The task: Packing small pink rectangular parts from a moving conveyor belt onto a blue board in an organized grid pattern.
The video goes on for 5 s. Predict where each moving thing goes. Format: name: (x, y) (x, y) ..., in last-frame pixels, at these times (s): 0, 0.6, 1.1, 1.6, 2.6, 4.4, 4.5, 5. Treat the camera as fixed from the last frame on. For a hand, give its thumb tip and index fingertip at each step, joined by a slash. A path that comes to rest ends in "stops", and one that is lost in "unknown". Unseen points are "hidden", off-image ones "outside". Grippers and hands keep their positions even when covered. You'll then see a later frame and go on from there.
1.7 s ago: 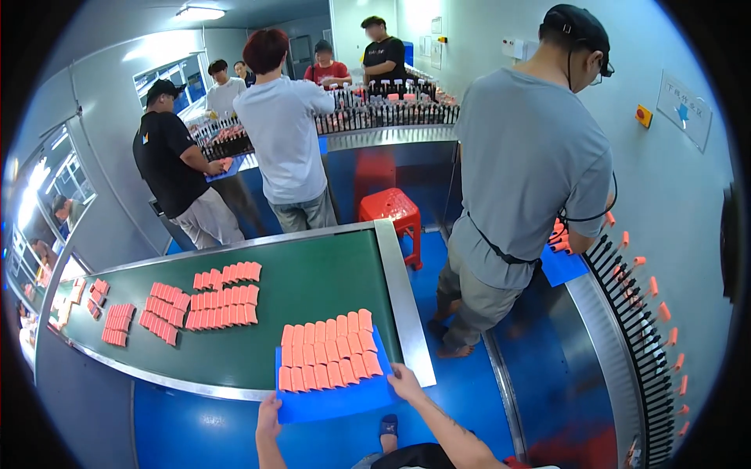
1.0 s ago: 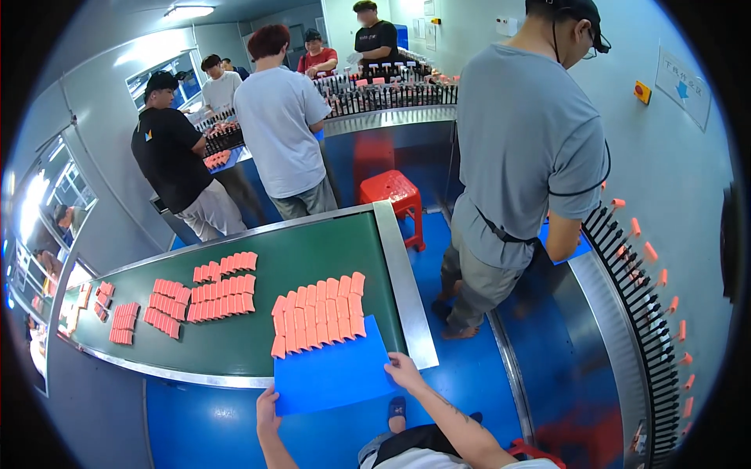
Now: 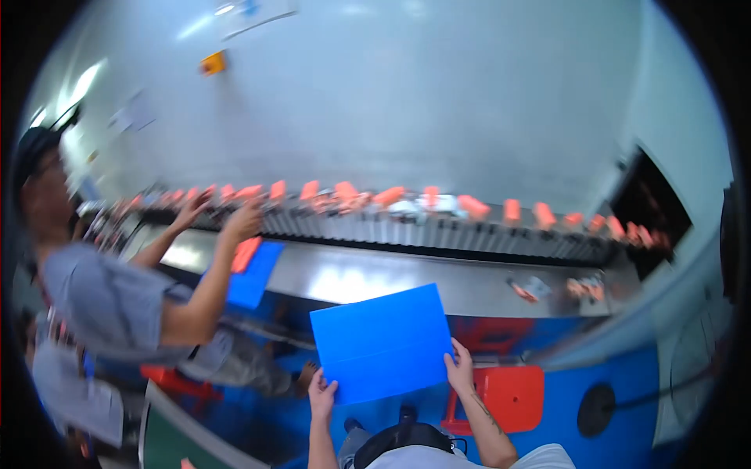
blue board: (383, 342) (397, 326) (369, 305) (371, 311) stops
pink plastic part: hidden hidden (465, 203) (420, 209) (416, 283) stops
pink plastic part: hidden hidden (417, 207) (378, 208) (404, 284) (405, 278) stops
pink plastic part: hidden hidden hidden hidden hidden (392, 312) (391, 320) (406, 304)
left hand: (336, 383)/(326, 366) (370, 319)/(353, 299) (345, 293)/(330, 275) (375, 207)/(371, 202) (402, 293)/(401, 281) (386, 317)/(396, 304) (389, 323)/(392, 306) (403, 317)/(401, 298)
right hand: (443, 355)/(450, 339) (404, 323)/(416, 304) (402, 284)/(411, 265) (423, 214)/(430, 207) (412, 295)/(420, 282) (409, 325)/(417, 314) (409, 327)/(417, 316) (417, 318)/(424, 308)

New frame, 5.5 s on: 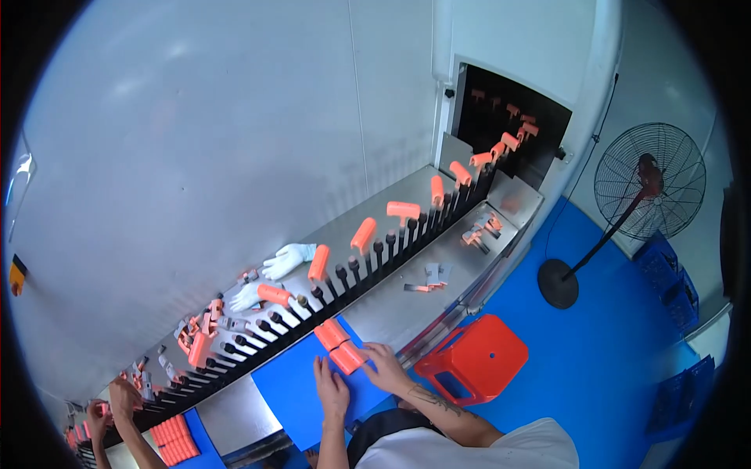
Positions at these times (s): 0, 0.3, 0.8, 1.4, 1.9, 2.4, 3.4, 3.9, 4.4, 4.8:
pink plastic part: (364, 233) (338, 253) (317, 269) (312, 368) (318, 342) stops
pink plastic part: (319, 261) (292, 284) (221, 341) (298, 373) (307, 348) stops
pink plastic part: hidden hidden hidden (363, 233) (363, 233) (313, 273) (332, 381) (334, 370) stops
pink plastic part: hidden hidden hidden (316, 263) (316, 263) (268, 299) (315, 383) (322, 377) stops
pink plastic part: hidden hidden hidden hidden hidden hidden (345, 251) (345, 251) (295, 287) (276, 289)
pink plastic part: hidden hidden hidden hidden hidden hidden (297, 282) (297, 282) (255, 312) (198, 347)
left hand: (333, 372)/(323, 355) (302, 309)/(283, 291) (238, 338)/(234, 335) (306, 387)/(290, 372) (310, 365)/(297, 353) (276, 308)/(262, 305) (323, 396)/(309, 384) (317, 386)/(304, 372) (262, 312)/(250, 301) (212, 352)/(206, 345)
right hand: (364, 359)/(361, 346) (339, 270)/(348, 251) (312, 283)/(313, 275) (322, 385)/(312, 373) (323, 360)/(318, 344) (313, 286)/(313, 271) (340, 399)/(332, 385) (351, 351)/(346, 342) (307, 292)/(306, 287) (273, 309)/(280, 302)

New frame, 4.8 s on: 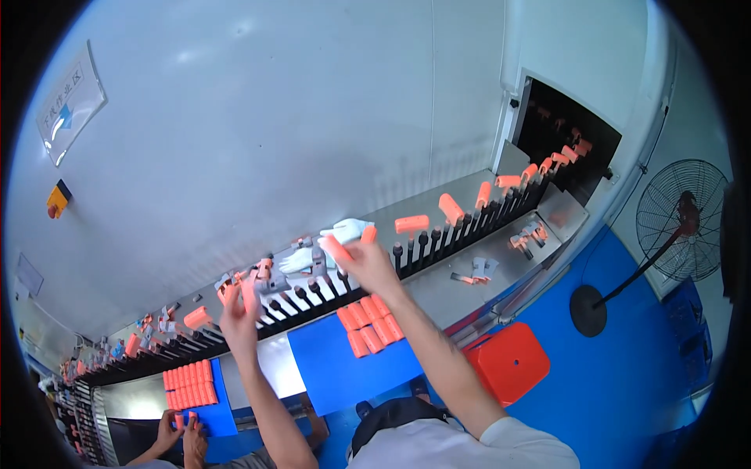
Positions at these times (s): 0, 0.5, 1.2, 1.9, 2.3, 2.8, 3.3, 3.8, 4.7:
pink plastic part: (337, 249) (325, 338) (330, 329) (330, 329) (330, 329) (330, 329) (330, 329) hidden hidden
pink plastic part: (248, 293) (310, 347) (313, 341) (317, 335) (317, 335) (317, 335) (317, 335) (317, 335) hidden
pink plastic part: hidden hidden (379, 241) (302, 263) (325, 367) (337, 350) (338, 357) (338, 357) hidden
pink plastic part: hidden hidden (330, 264) (239, 286) (315, 378) (328, 356) (326, 363) (326, 363) hidden
pink plastic part: hidden hidden hidden hidden (360, 246) (360, 246) (350, 246) (326, 263) (307, 336)
pink plastic part: hidden hidden hidden hidden (313, 267) (313, 267) (308, 266) (241, 310) (296, 341)
left hand: (260, 300)/(254, 294) (306, 355)/(300, 342) (320, 335)/(315, 325) (246, 299)/(242, 295) (312, 383)/(316, 371) (333, 371)/(324, 358) (302, 280)/(292, 269) (252, 316)/(250, 315) (292, 356)/(284, 344)
right hand: (333, 265)/(338, 261) (328, 348)/(323, 336) (378, 289)/(374, 268) (304, 270)/(311, 268) (332, 374)/(328, 363) (345, 370)/(338, 357) (351, 259)/(352, 246) (320, 274)/(324, 271) (312, 348)/(310, 337)

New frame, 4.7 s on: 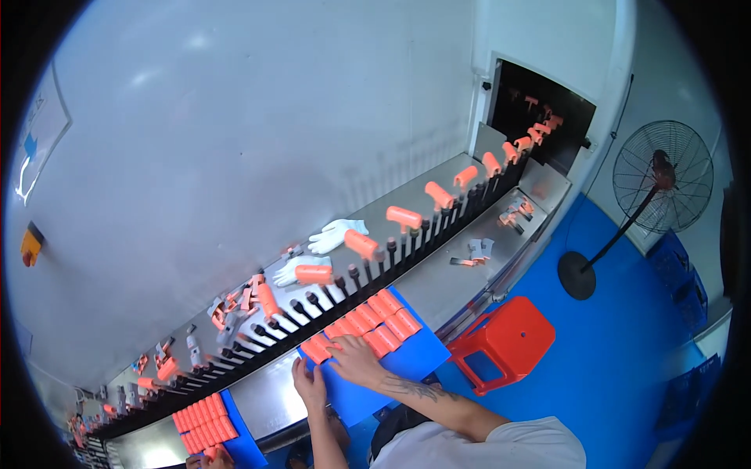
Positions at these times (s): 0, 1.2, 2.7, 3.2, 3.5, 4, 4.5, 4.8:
pink plastic part: (360, 244) (336, 377) (348, 363) (348, 363) (348, 363) hidden hidden hidden
pink plastic part: (313, 274) (324, 393) (339, 369) (339, 369) (339, 369) hidden hidden hidden
pink plastic part: hidden hidden (397, 292) (438, 344) (433, 337) (433, 349) stops
pink plastic part: hidden hidden (303, 349) (427, 350) (424, 345) (424, 356) stops
pink plastic part: hidden hidden hidden hidden (426, 209) (385, 238) (359, 259) (404, 367)
pink plastic part: hidden hidden hidden hidden (381, 230) (343, 262) (305, 315) (381, 389)
left hand: (315, 368)/(304, 357) (323, 402)/(325, 389) (314, 357)/(299, 344) (420, 362)/(430, 350) (415, 356)/(424, 342) (356, 262)/(345, 261) (314, 325)/(302, 314) (388, 392)/(371, 386)
right hand: (339, 357)/(334, 346) (340, 386)/(338, 373) (403, 306)/(405, 286) (443, 354)/(444, 342) (440, 346)/(441, 335) (397, 243)/(402, 241) (363, 273)/(368, 268) (410, 379)/(411, 365)

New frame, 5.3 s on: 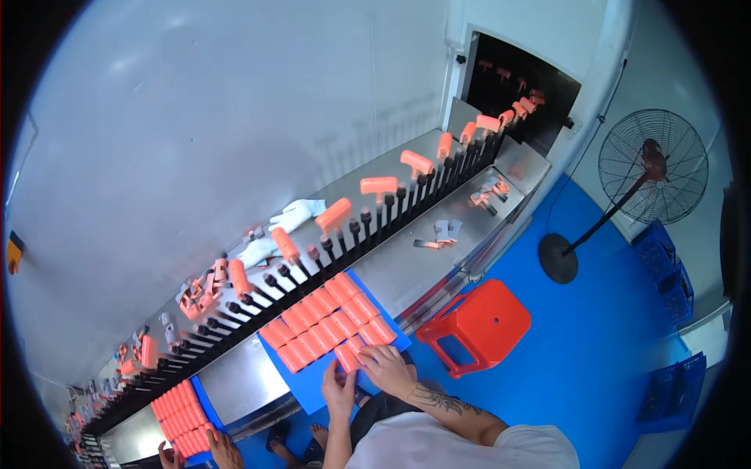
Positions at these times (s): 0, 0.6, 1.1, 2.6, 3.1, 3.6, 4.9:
blue board: (332, 341) (332, 341) (332, 341) (332, 341) (332, 341) (332, 341) (357, 351)
pink plastic part: (379, 185) (323, 229) (287, 309) (335, 382) hidden hidden hidden
pink plastic part: (333, 213) (279, 259) (264, 376) (324, 389) hidden hidden hidden
pink plastic part: hidden hidden hidden (297, 242) (301, 381) (311, 398) (355, 395)
pink plastic part: hidden hidden hidden (256, 269) (274, 398) (282, 408) (349, 407)
left hand: (354, 373)/(335, 360) (278, 272)/(269, 264) (274, 379)/(260, 374) (260, 282)/(246, 285) (281, 402)/(272, 398) (278, 417)/(280, 405) (349, 418)/(327, 405)
right hand: (364, 368)/(361, 357) (333, 243)/(332, 228) (294, 320)/(293, 307) (304, 245)/(305, 239) (305, 378)/(290, 374) (302, 402)/(294, 403) (408, 312)/(399, 315)

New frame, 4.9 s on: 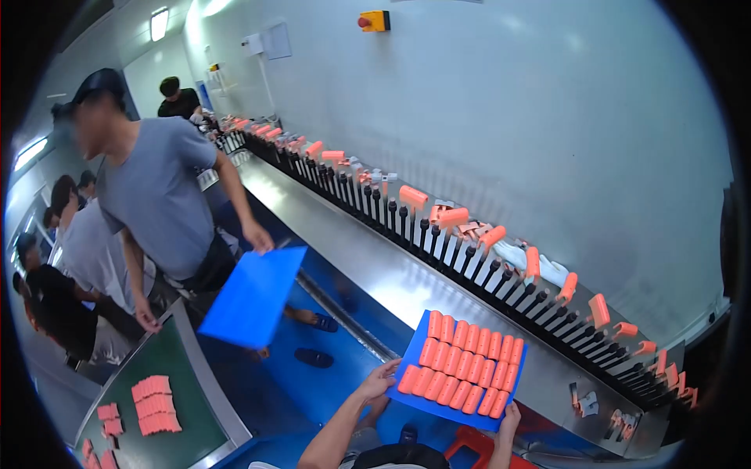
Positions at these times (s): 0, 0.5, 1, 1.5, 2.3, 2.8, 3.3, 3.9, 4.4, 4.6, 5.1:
blue board: (459, 372) (378, 436) outside outside outside outside outside outside outside outside (424, 416)
left hand: (396, 381)/(404, 359) outside/(316, 456) outside outside outside outside unknown
right hand: (511, 402)/(505, 396) (451, 441)/(442, 436) outside/(278, 466) outside outside outside outside outside outside outside outside/(474, 460)

